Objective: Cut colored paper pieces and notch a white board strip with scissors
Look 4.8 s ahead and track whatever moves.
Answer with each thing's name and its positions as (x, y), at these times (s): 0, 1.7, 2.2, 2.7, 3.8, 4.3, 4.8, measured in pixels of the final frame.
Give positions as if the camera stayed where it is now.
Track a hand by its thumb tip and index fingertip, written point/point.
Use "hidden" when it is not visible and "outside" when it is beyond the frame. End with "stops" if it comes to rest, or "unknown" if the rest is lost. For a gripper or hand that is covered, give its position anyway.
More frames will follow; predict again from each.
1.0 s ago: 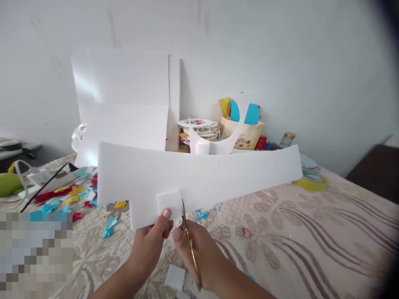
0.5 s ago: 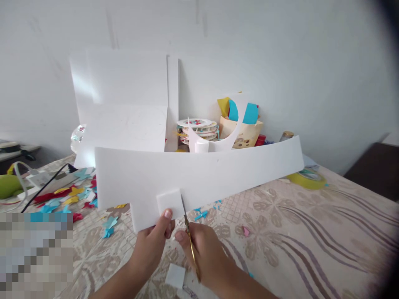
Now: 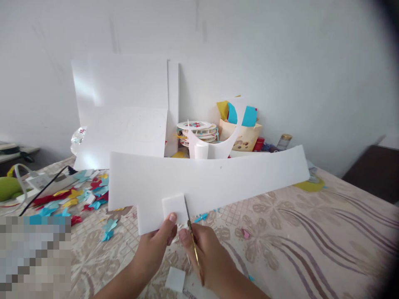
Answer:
long white board strip: (203, 184) hidden (207, 186) (203, 195) (197, 182) (192, 185) (196, 192)
small white square piece: (175, 208) hidden (170, 207) (177, 213) (165, 204) (168, 207) (177, 214)
gold-handled scissors: (193, 239) (180, 248) (233, 222) (227, 231) (206, 234) (194, 250) (199, 247)
right hand: (181, 234)/(181, 249) (171, 272)/(165, 262) (226, 197)/(224, 190) (217, 204)/(213, 189) (193, 228)/(191, 240) (177, 264)/(179, 248) (188, 247)/(181, 245)

